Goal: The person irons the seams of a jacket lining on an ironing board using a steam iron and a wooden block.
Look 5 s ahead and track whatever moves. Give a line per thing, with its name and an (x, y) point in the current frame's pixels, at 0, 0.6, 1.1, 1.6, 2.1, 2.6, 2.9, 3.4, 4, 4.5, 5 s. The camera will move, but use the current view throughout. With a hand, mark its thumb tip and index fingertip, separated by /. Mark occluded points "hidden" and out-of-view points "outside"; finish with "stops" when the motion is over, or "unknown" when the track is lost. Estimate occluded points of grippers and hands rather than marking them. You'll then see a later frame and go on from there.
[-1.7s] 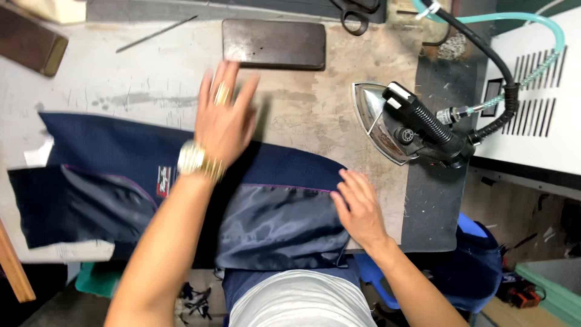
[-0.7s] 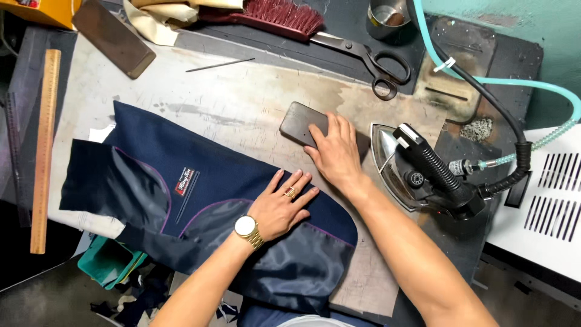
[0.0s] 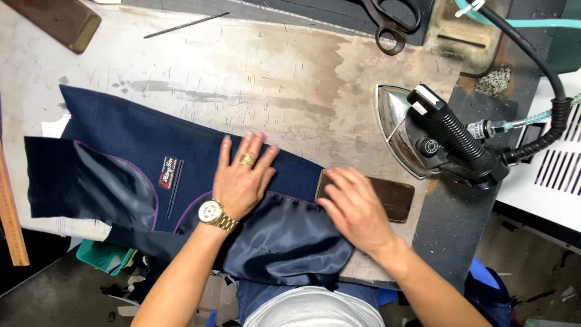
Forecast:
left hand: (277, 171)/(280, 149) (275, 156)/(271, 150) (275, 150)/(269, 147) (262, 148)/(253, 144) (264, 144)/(254, 141) (259, 138)/(248, 134) (250, 138)/(240, 135) (235, 131)/(222, 127) (252, 162)/(254, 139) (268, 172)/(268, 144) (266, 172)/(266, 145)
right hand: (317, 199)/(323, 184) (285, 161)/(286, 144) (272, 176)/(273, 168) (274, 181)/(270, 168) (273, 178)/(266, 168) (271, 172)/(263, 162) (264, 171)/(253, 161) (260, 173)/(247, 159) (272, 183)/(262, 160) (335, 214)/(339, 186) (441, 165)/(441, 132)

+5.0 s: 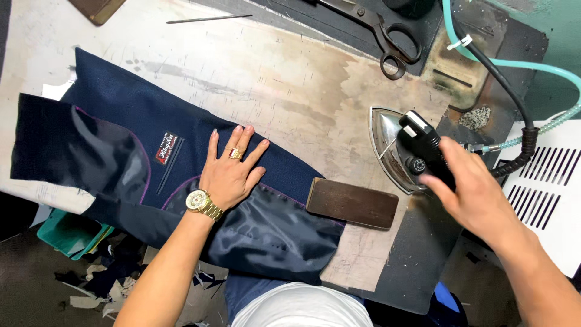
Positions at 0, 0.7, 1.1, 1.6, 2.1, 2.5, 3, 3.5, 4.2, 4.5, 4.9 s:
dark wooden block: (352, 203) (352, 203) (352, 203) (352, 203) (352, 203) (354, 202) (296, 165) (306, 169) stops
steam iron: (425, 154) (323, 155) (311, 148) (310, 148) (313, 146) (365, 105) stops
left hand: (264, 167)/(268, 140) (249, 157)/(252, 127) (197, 138)/(191, 105) (197, 137)/(195, 107) (199, 139)/(197, 110) (201, 139)/(199, 110) (204, 136)/(206, 110) (229, 126)/(229, 119) (230, 125)/(225, 124) (233, 124)/(226, 121) (213, 117)/(205, 112)
right hand: (427, 179)/(430, 149) (289, 178)/(305, 162) (273, 156)/(293, 143) (271, 155)/(291, 140) (275, 150)/(295, 134) (342, 221)/(338, 193) (284, 181)/(295, 165) (271, 175)/(278, 157) (239, 132)/(238, 122) (229, 142)/(229, 134) (225, 147)/(220, 136)

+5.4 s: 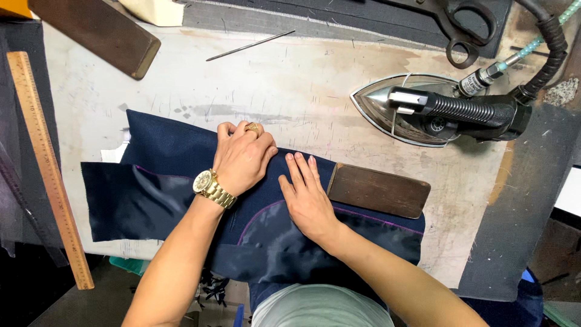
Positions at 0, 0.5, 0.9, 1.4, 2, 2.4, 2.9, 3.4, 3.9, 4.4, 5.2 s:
steam iron: (438, 110) (438, 110) (438, 110) (438, 110) (438, 110) (438, 110) (438, 110) (438, 110) (427, 111) (365, 157) (337, 160)
left hand: (276, 149)/(268, 149) (272, 157)/(277, 146) (277, 174)/(284, 148) (292, 184)/(287, 151) (297, 184)/(299, 152) (292, 180)/(296, 151) (288, 182)/(285, 149) (294, 186)/(289, 151) (301, 194)/(288, 153) (299, 193)/(281, 150) (252, 176)/(238, 138)
right hand: (289, 183)/(280, 174) (289, 182)/(275, 170) (285, 188)/(280, 168) (364, 213)/(366, 192) (300, 193)/(302, 178) (299, 188)/(298, 170) (302, 189)/(294, 170) (445, 153)/(467, 127) (409, 129)/(413, 91) (340, 199)/(351, 173) (302, 185)/(316, 158)

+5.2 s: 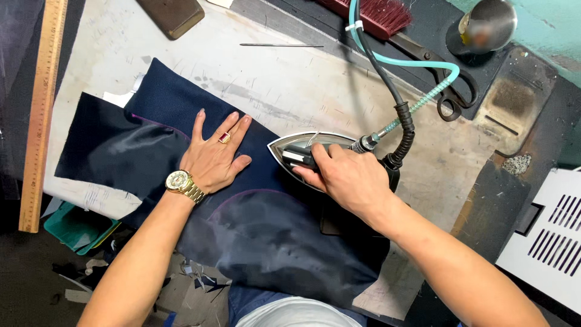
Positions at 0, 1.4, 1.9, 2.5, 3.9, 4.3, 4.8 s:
dark wooden block: (360, 216) (307, 163) stops
steam iron: (332, 163) (423, 143) stops
navy lined jacket panel: (218, 187) (218, 187) (218, 187) (240, 188) (225, 186) (225, 187) (231, 192)
left hand: (251, 157)/(250, 119) (254, 159)/(254, 121) (278, 193)/(276, 165) (369, 275)/(369, 248) (292, 237)/(289, 225) (289, 235)/(285, 221) (295, 235)/(293, 227)
right hand: (301, 171)/(319, 152) (288, 170)/(291, 151) (373, 258)/(379, 249) (383, 260)/(380, 244) (327, 252)/(325, 244) (328, 249)/(322, 244) (330, 255)/(323, 251)

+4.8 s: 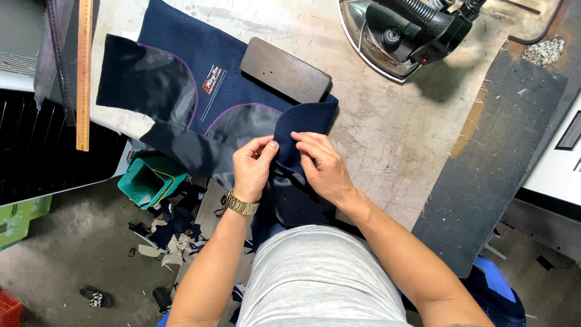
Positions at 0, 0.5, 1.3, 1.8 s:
dark wooden block: (286, 72) (286, 72) (294, 76) outside
navy lined jacket panel: (221, 109) (238, 119) (227, 104) (233, 110)
left hand: (275, 143)/(274, 136) (342, 182)/(349, 169) (274, 88)/(290, 62) (270, 18)/outside
right hand: (302, 151)/(293, 146) (413, 103)/(402, 101) (313, 127)/(322, 116) (373, 152)/(391, 154)

